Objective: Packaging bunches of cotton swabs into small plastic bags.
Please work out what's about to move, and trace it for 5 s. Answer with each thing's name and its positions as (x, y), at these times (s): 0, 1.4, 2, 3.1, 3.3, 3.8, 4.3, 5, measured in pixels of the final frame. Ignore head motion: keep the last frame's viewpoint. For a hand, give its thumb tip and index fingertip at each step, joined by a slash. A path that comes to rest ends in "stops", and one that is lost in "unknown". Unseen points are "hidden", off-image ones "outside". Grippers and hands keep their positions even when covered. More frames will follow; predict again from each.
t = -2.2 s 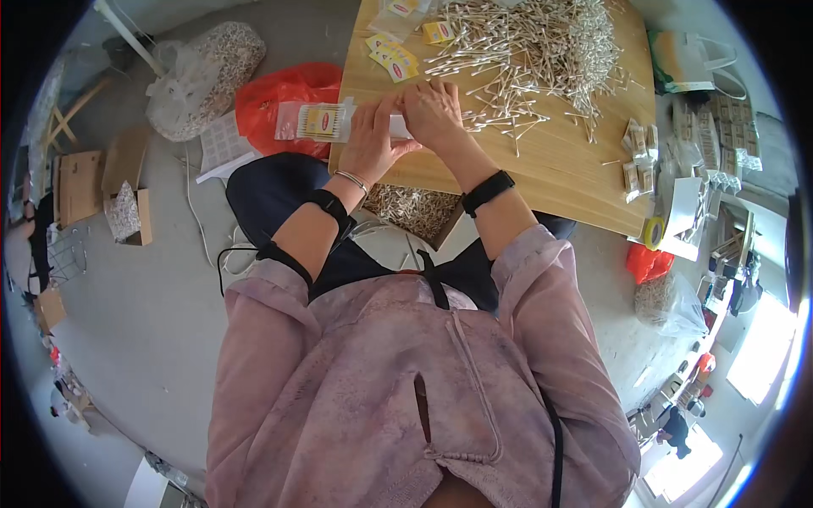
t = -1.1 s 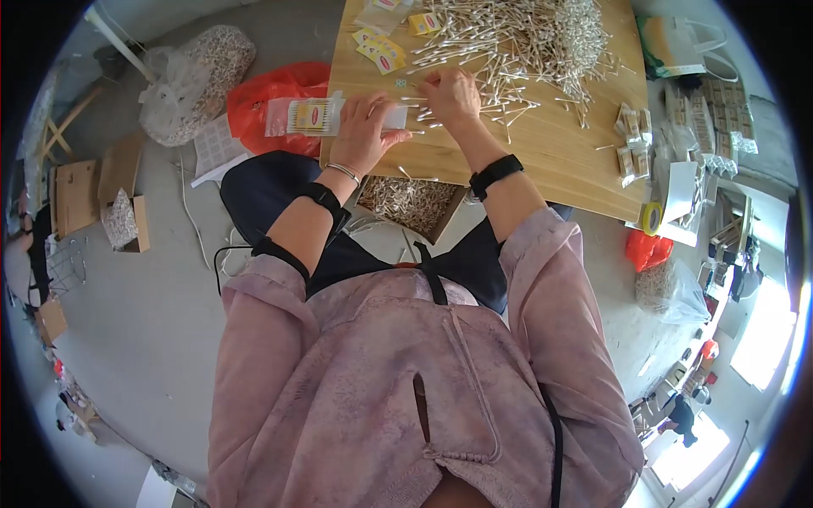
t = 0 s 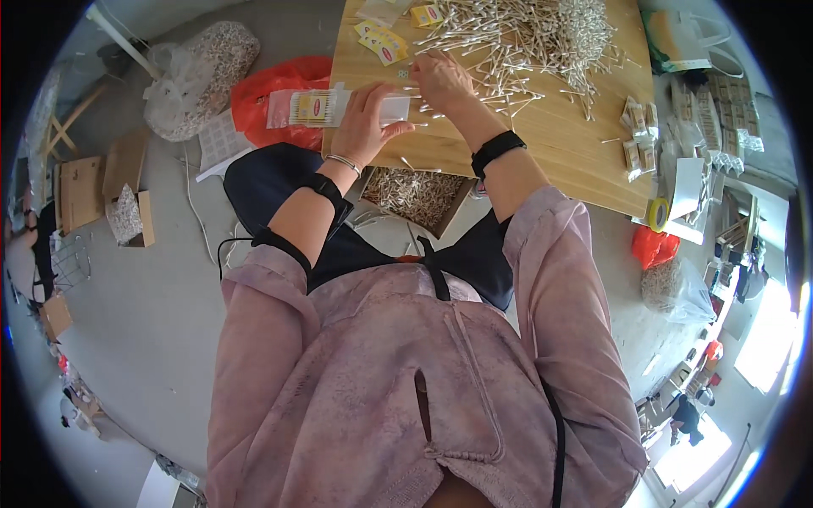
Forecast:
bunch of cotton swabs: (432, 99) (430, 102) (425, 106) (424, 102) (422, 101) (411, 105) stops
left hand: (410, 127)/(391, 88) (402, 118)/(390, 82) (390, 119)/(386, 81) (396, 114)/(396, 105) (394, 114)/(395, 108) (388, 114)/(394, 106) (397, 117)/(402, 107) (405, 101)/(398, 94)
right hand: (413, 81)/(414, 71) (439, 115)/(442, 110) (440, 119)/(438, 110) (444, 116)/(443, 112) (443, 116)/(442, 112) (432, 121)/(428, 114) (456, 94)/(455, 90) (446, 96)/(444, 85)

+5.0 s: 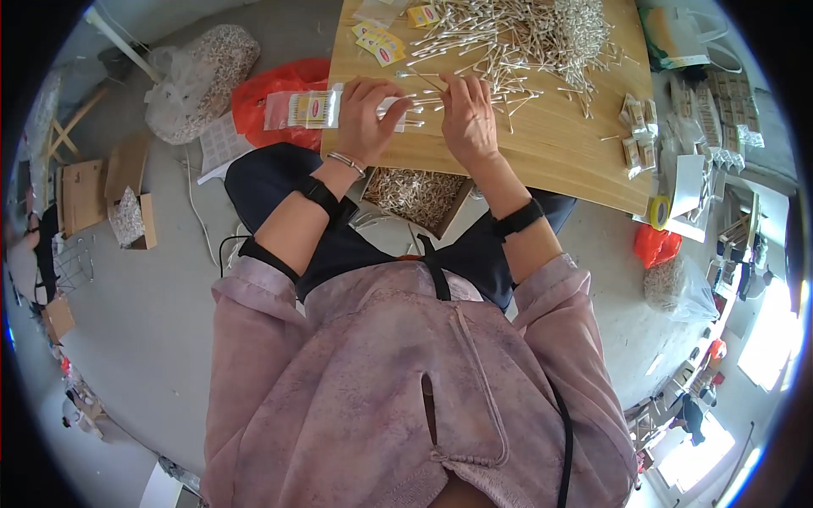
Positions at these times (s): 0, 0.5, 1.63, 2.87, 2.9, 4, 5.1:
left hand: (404, 101)/(397, 95) (421, 80)/(414, 81) (429, 79)/(426, 80) (425, 85)/(425, 82) (425, 83)/(425, 81) (426, 87)/(427, 90) (386, 131)/(382, 94)
right hand: (444, 96)/(443, 85) (438, 104)/(438, 95) (445, 107)/(444, 101) (448, 105)/(443, 98) (446, 106)/(441, 99) (436, 107)/(435, 104) (411, 128)/(415, 110)

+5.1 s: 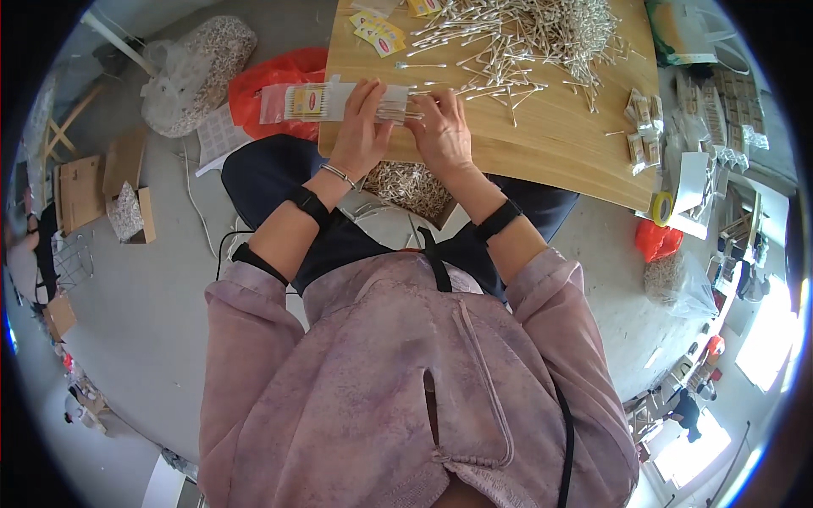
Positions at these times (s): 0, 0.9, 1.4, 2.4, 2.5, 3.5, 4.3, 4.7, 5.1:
left hand: (386, 122)/(383, 85) (397, 121)/(402, 100) (397, 122)/(403, 102) (398, 118)/(402, 94) (398, 117)/(401, 94) (399, 118)/(393, 82) (406, 112)/(405, 83) (400, 107)/(403, 80) (367, 93)/(366, 66)
right hand: (412, 119)/(416, 100) (459, 83)/(462, 78) (439, 74)/(439, 68) (457, 153)/(452, 148) (459, 145)/(454, 139) (419, 95)/(411, 84) (432, 165)/(444, 121) (428, 204)/(416, 190) (390, 134)/(403, 86)

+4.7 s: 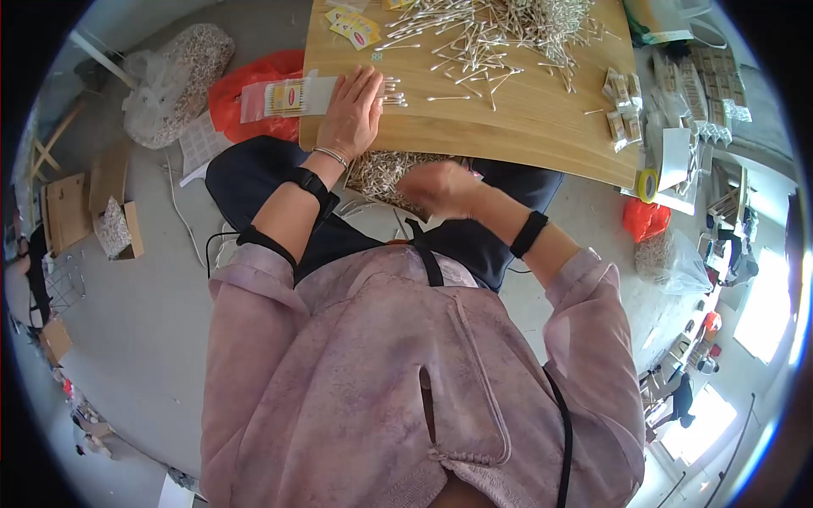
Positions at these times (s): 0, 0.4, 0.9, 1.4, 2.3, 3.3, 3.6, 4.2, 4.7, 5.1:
bunch of cotton swabs: (390, 93) (367, 96) (357, 98) (356, 97) (361, 97) (367, 96) (363, 96) (366, 95) stops
left hand: (379, 100)/(380, 74) (346, 87)/(344, 61) (335, 84)/(337, 60) (327, 84)/(332, 65) (338, 77)/(341, 59) (338, 79)/(345, 62) (339, 79)/(346, 61) (340, 80)/(345, 62) (338, 80)/(343, 61) (343, 80)/(350, 61)
right hand: (412, 195)/(399, 182) (370, 127)/(381, 79) (356, 136)/(373, 83) unknown

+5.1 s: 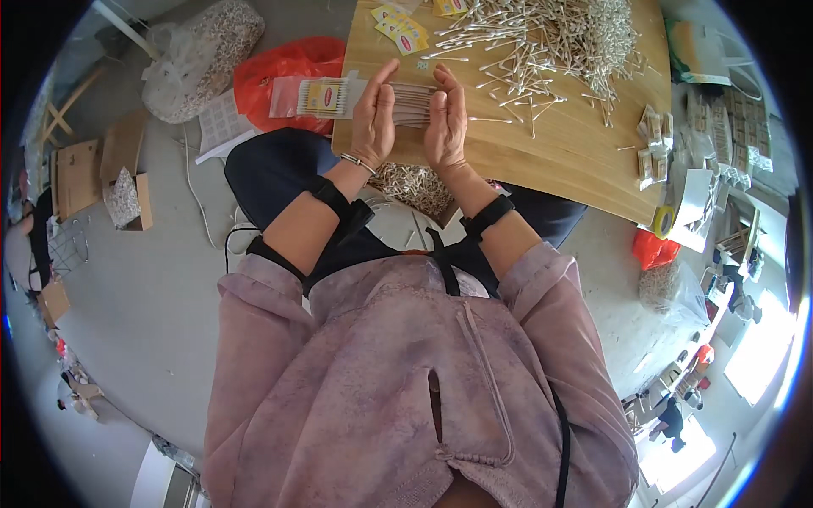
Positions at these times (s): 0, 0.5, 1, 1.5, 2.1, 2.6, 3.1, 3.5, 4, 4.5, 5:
single cotton swab: (446, 57) (446, 57) (446, 57) (446, 57) (446, 57) (446, 57) (441, 61) (411, 75) (403, 80) hidden hidden
right hand: (434, 95)/(438, 74) (400, 121)/(420, 70) (397, 113)/(414, 77) (422, 93)/(430, 64) (407, 105)/(404, 81) (443, 67)/(442, 52) (447, 65)/(452, 52) (423, 79)/(423, 74) (417, 88)/(410, 69) (445, 64)/(446, 47) (443, 123)/(445, 118)

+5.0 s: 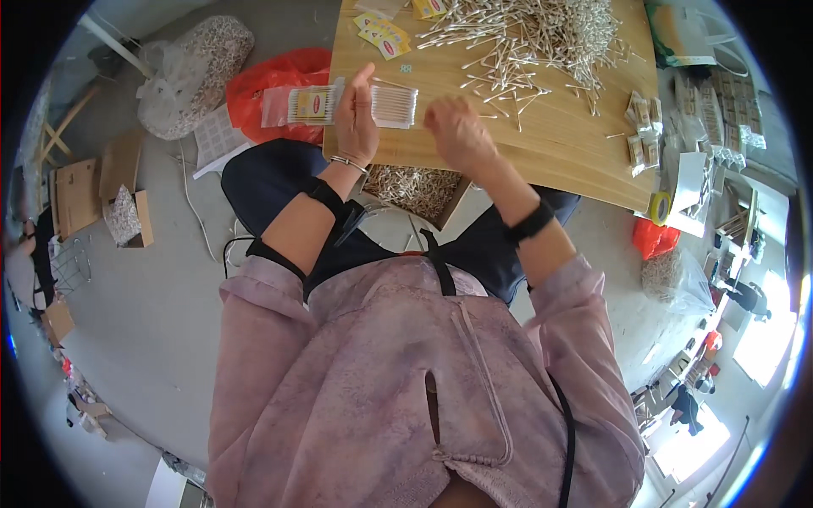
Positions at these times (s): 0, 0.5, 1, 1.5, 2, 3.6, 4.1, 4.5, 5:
bunch of cotton swabs: (394, 104) (394, 104) (394, 104) (393, 103) (381, 102) stops
single cotton swab: (476, 113) (475, 113) (391, 79) hidden hidden hidden hidden hidden hidden
left hand: (363, 85)/(371, 68) (364, 82)/(371, 65) (357, 83)/(366, 65) (358, 77)/(367, 60) (365, 81)/(376, 65) (363, 81)/(381, 69) (354, 80)/(372, 68) (362, 90)/(368, 63) (360, 104)/(385, 67)
right hand: (430, 123)/(432, 118) (478, 115)/(479, 108) (404, 79)/(405, 74) (436, 76)/(425, 61) (397, 80)/(393, 70) unknown

